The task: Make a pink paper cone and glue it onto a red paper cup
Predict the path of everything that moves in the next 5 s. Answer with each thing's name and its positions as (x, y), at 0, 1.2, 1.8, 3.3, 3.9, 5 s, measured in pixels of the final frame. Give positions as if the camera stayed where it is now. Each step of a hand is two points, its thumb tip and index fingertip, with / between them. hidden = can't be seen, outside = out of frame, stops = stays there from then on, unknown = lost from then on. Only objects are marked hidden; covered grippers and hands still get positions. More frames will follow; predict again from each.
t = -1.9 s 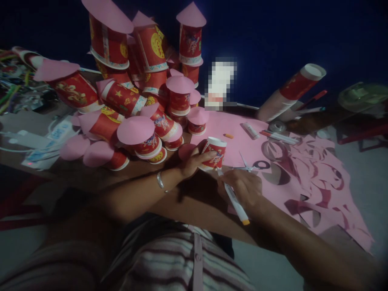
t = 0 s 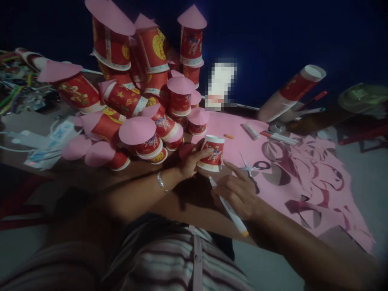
left hand: (214, 150)/(217, 145) (216, 153)/(216, 147) (217, 154)/(216, 147) (218, 156)/(218, 147) stops
right hand: (214, 189)/(214, 194) (218, 181)/(219, 183) (219, 182)/(218, 187) stops

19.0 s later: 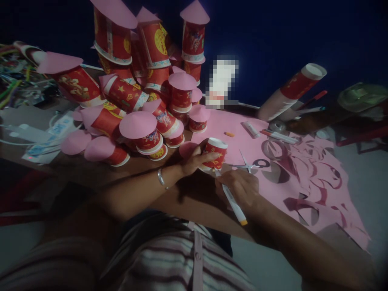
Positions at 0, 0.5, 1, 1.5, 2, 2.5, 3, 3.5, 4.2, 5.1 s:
white marker with orange end: (233, 201) (234, 200) (233, 201) (233, 200) (232, 202) (231, 203) (228, 207) (223, 203) (234, 203) (235, 202)
left hand: (220, 155)/(221, 149) (219, 154)/(220, 147) (219, 153)/(220, 147) (218, 152)/(219, 146) (218, 152)/(219, 146) (219, 153)/(219, 146) (216, 148)/(216, 146) (219, 153)/(217, 143) (217, 150)/(219, 145) (217, 151)/(219, 145)
right hand: (218, 178)/(218, 183) (221, 176)/(221, 182) (220, 178)/(220, 183) (221, 177)/(221, 184) (219, 178)/(219, 185) (217, 179)/(218, 185) (214, 187)/(215, 189) (213, 188)/(211, 188) (219, 180)/(218, 183) (218, 180)/(219, 186)

